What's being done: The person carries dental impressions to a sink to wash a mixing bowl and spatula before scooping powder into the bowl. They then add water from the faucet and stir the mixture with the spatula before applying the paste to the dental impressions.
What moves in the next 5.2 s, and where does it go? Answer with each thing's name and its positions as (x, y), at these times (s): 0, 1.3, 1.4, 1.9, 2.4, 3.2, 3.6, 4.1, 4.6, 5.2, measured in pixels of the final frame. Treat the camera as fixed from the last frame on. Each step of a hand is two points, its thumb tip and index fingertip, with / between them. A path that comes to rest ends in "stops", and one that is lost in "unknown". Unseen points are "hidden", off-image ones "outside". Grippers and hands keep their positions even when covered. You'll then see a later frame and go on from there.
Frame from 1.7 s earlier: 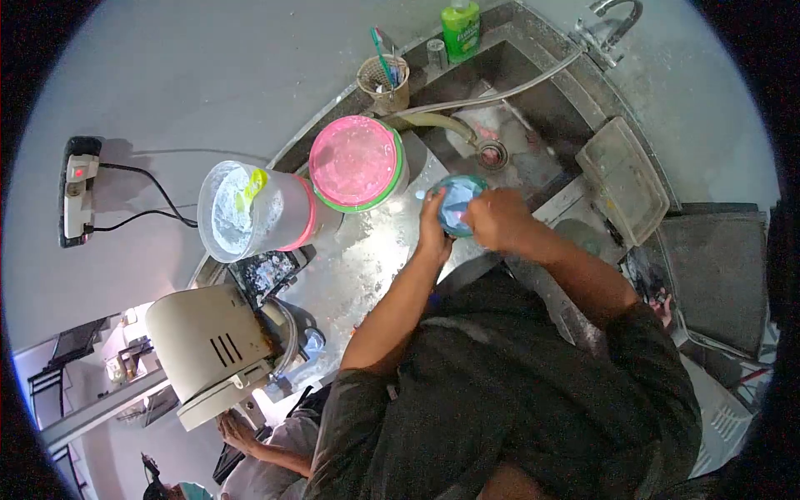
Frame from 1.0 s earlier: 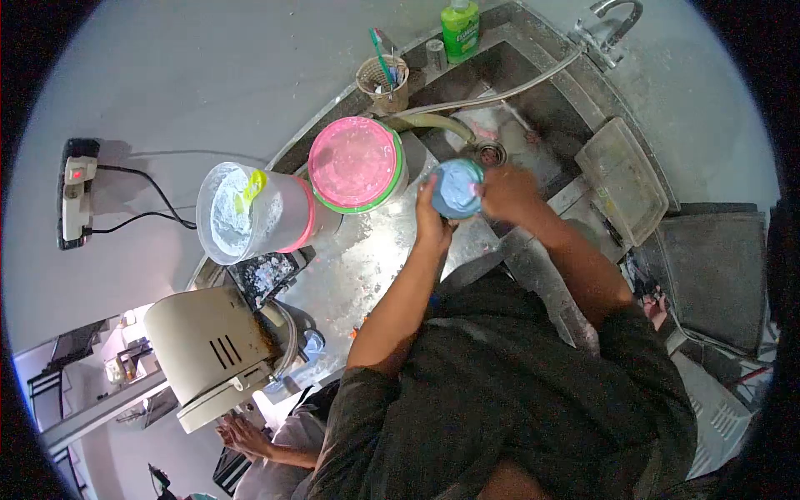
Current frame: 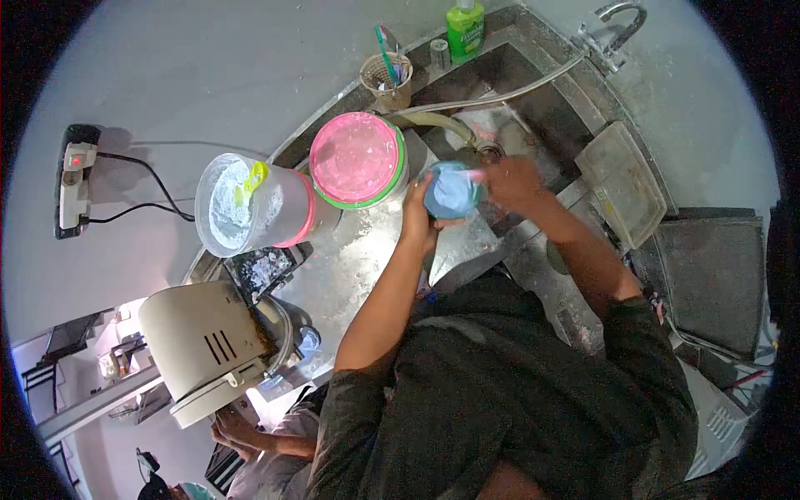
green rubber mixing bowl: (451, 191) (456, 194) (458, 203) (466, 210) (454, 194) (452, 198) (452, 192) (457, 193) (453, 195) (456, 210)
pink-handled spatula: (474, 175) (475, 196) (463, 210) (469, 203) (467, 206) (466, 188) (465, 207) (480, 198) (478, 199) (463, 221)
left hand: (437, 179)/(444, 176) (430, 181)/(446, 180) (434, 183)/(449, 182) (443, 186)/(451, 185) (427, 180)/(436, 177) (438, 197)/(438, 188) (426, 186)/(441, 183) (436, 189)/(449, 184) (439, 191)/(448, 185) (430, 197)/(435, 191)
right hand: (478, 190)/(481, 183) (476, 196)/(489, 194) (469, 212)/(482, 208) (477, 203)/(486, 204) (474, 200)/(487, 208) (470, 201)/(481, 206) (473, 214)/(482, 206) (481, 199)/(496, 199) (479, 201)/(495, 201) (468, 218)/(482, 211)

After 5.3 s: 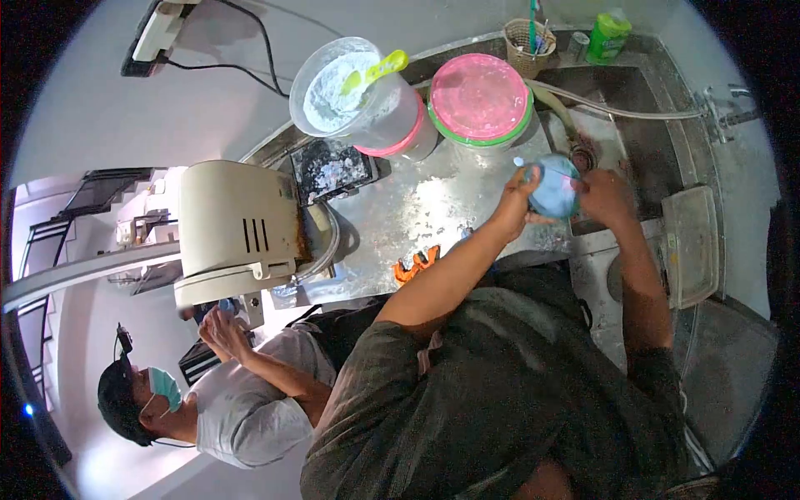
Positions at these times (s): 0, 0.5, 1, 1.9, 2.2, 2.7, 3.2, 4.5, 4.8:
green rubber mixing bowl: (552, 186) (550, 193) (553, 192) (536, 181) (535, 189) (546, 179) (539, 179) (553, 179) (552, 173)
pink-handled spatula: (571, 182) (567, 186) (562, 189) (553, 194) (545, 203) (564, 186) (558, 191) (563, 191) (558, 197)
left hand: (538, 165)/(540, 165) (537, 172)/(533, 164) (537, 168)/(535, 163) (521, 165)/(525, 163) (523, 164)/(527, 170) (524, 162)/(539, 166) (521, 160)/(532, 164) (540, 159)/(542, 152) (539, 153)/(538, 149)
right hand: (570, 191)/(580, 193) (564, 190)/(574, 196) (565, 193)/(579, 195) (557, 196)/(571, 201) (556, 203)/(566, 203) (565, 183)/(579, 194) (560, 192)/(576, 198) (565, 185)/(580, 185) (562, 187)/(572, 197)

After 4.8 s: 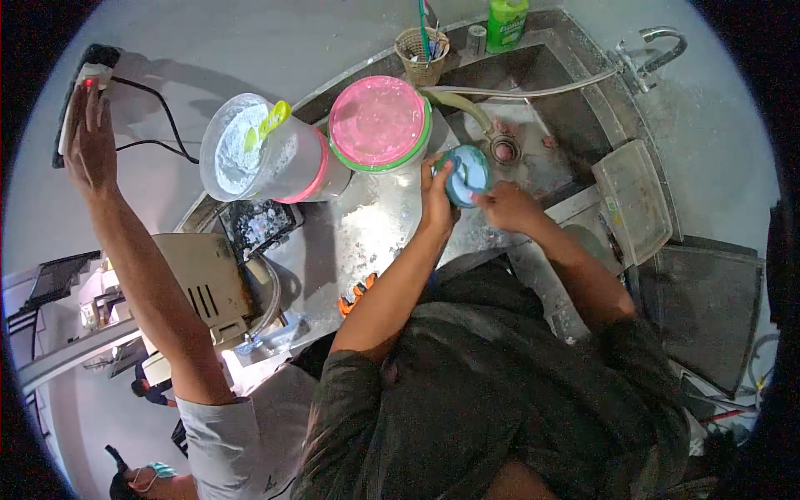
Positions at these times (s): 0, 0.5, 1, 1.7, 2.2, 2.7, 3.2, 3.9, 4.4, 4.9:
green rubber mixing bowl: (465, 176) (469, 178) (443, 190) (468, 207) (524, 235) (519, 238) (491, 223) (514, 236) (479, 226) (420, 208)
pink-handled spatula: (478, 197) (477, 195) (472, 170) (482, 209) (537, 234) (534, 239) (511, 215) (530, 235) (498, 205) (435, 175)
left hand: (446, 161)/(447, 156) (439, 164)/(461, 167) (402, 179)/(429, 174) (427, 191)/(445, 191) (513, 224)/(505, 209) (492, 224)/(490, 217) (462, 202)/(464, 207) (497, 225)/(495, 229) (451, 191)/(464, 194) (396, 197)/(404, 194)
right hand: (479, 187)/(493, 193) (482, 187)/(501, 185) (615, 36)/(615, 34) (487, 203)/(490, 177) (542, 231)/(544, 226) (530, 229)/(534, 229) (509, 215)/(515, 211) (533, 232)/(547, 233) (498, 203)/(506, 195) (448, 190)/(449, 185)

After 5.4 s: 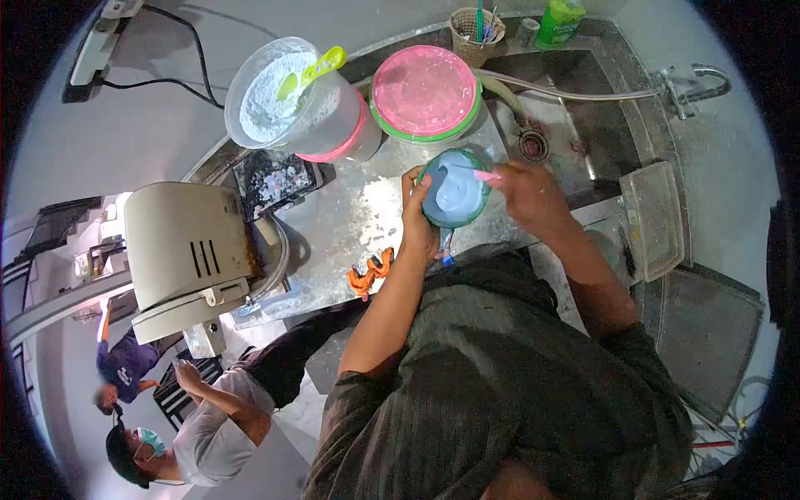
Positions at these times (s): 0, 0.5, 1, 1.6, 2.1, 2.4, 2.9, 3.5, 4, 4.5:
green rubber mixing bowl: (454, 187) (453, 185) (459, 183) (458, 188) (450, 187) (445, 187) (436, 188) (428, 196) (419, 188) (391, 197)
pink-handled spatula: (485, 176) (475, 186) (472, 182) (474, 205) (469, 197) (466, 204) (469, 194) (454, 211) (453, 219) (443, 201)
left hand: (426, 178)/(430, 170) (421, 175)/(428, 171) (434, 174)/(430, 167) (436, 182)/(436, 172) (429, 180)/(426, 173) (416, 181)/(422, 166) (380, 183)/(425, 165) (376, 190)/(405, 174) (372, 192)/(403, 180) (356, 194)/(386, 205)
right hand: (495, 194)/(489, 185) (487, 200)/(479, 194) (488, 186)/(487, 190) (485, 199)/(495, 200) (493, 197)/(476, 190) (482, 204)/(476, 203) (488, 196)/(487, 199) (475, 213)/(465, 203) (464, 216)/(473, 232) (458, 198)/(457, 206)

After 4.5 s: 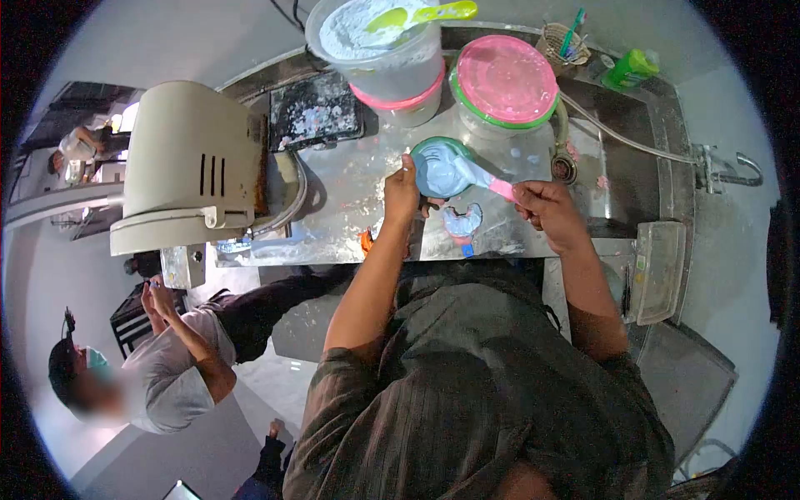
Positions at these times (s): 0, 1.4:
green rubber mixing bowl: (441, 167) (423, 178)
pink-handled spatula: (499, 186) (391, 251)
left hand: (406, 153)/(428, 175) (364, 263)/(374, 271)
right hand: (516, 188)/(509, 196) (401, 252)/(403, 249)

